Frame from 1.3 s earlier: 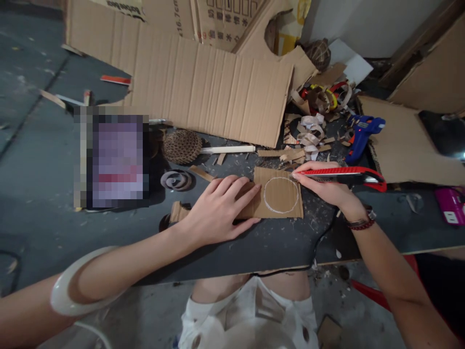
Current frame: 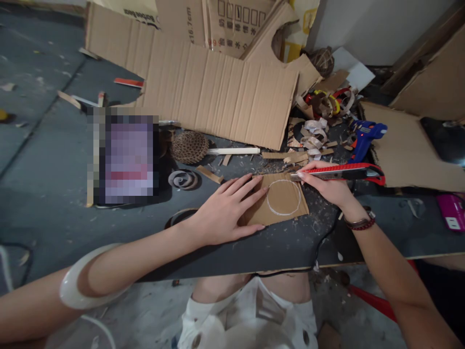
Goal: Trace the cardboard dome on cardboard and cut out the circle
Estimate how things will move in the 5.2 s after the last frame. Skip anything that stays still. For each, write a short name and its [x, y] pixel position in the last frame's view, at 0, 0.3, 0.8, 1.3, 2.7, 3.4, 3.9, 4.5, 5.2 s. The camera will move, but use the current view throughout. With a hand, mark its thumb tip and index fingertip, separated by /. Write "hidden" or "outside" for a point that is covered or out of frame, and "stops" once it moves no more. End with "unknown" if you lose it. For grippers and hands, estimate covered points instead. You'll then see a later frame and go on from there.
red utility knife: [341, 173] [340, 174] [340, 173] [335, 185] [340, 168] [340, 171] [340, 168] [340, 168] [342, 180]
right hand: [299, 173]/[300, 176] [298, 174]/[300, 176] [298, 174]/[299, 177] [295, 180]/[295, 184] [300, 172]/[301, 177] [299, 174]/[301, 180] [301, 170]/[304, 178] [301, 171]/[303, 178] [297, 179]/[298, 183]

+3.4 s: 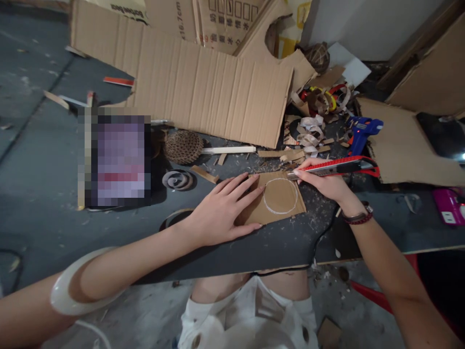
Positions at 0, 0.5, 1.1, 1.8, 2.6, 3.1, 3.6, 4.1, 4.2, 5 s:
red utility knife: [336, 168] [337, 165] [337, 165] [339, 177] [340, 164] [338, 175] [341, 163] [340, 173] stops

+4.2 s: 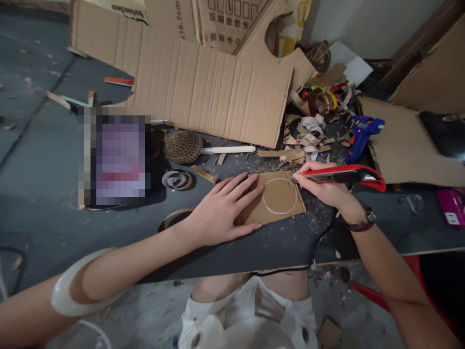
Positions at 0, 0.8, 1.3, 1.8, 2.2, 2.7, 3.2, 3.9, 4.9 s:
red utility knife: [340, 174] [342, 171] [342, 162] [342, 170] [342, 168] [336, 177] stops
right hand: [295, 175]/[301, 182] [297, 174]/[303, 182] [299, 169]/[305, 177] [298, 173]/[305, 182] [299, 170]/[301, 175] [295, 173]/[292, 174] [297, 170]/[295, 169] [298, 169]/[297, 169] [297, 174]/[294, 173]

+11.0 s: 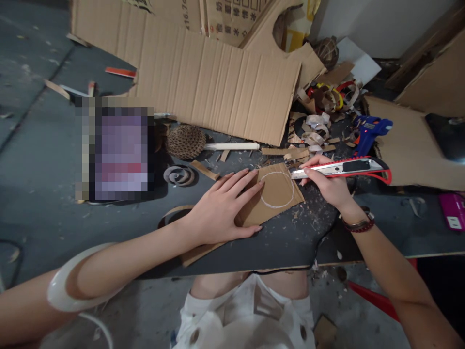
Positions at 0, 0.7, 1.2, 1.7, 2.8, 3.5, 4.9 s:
red utility knife: [343, 169] [342, 170] [343, 167] [341, 173] [342, 169] [347, 167] [337, 183]
right hand: [304, 167]/[304, 169] [302, 170]/[303, 172] [304, 168]/[304, 171] [302, 171]/[303, 176] [303, 171]/[305, 174] [306, 165]/[308, 170] [299, 175]/[299, 177]

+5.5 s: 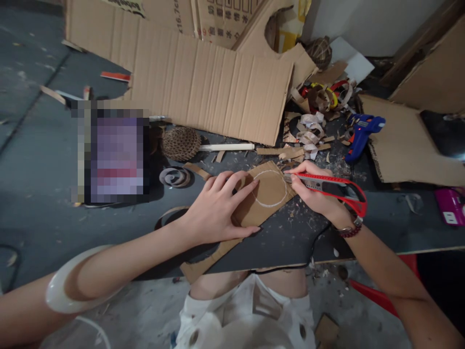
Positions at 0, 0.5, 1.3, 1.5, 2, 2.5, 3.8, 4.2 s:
red utility knife: [328, 187] [334, 178] [332, 178] [335, 173] [335, 173] [335, 177] [334, 178] [328, 184]
right hand: [293, 177]/[292, 180] [295, 172]/[297, 177] [294, 174]/[295, 178] [296, 171]/[296, 175] [296, 172]/[297, 176] [295, 173]/[296, 179] [294, 175]/[295, 180] [293, 174]/[290, 170]

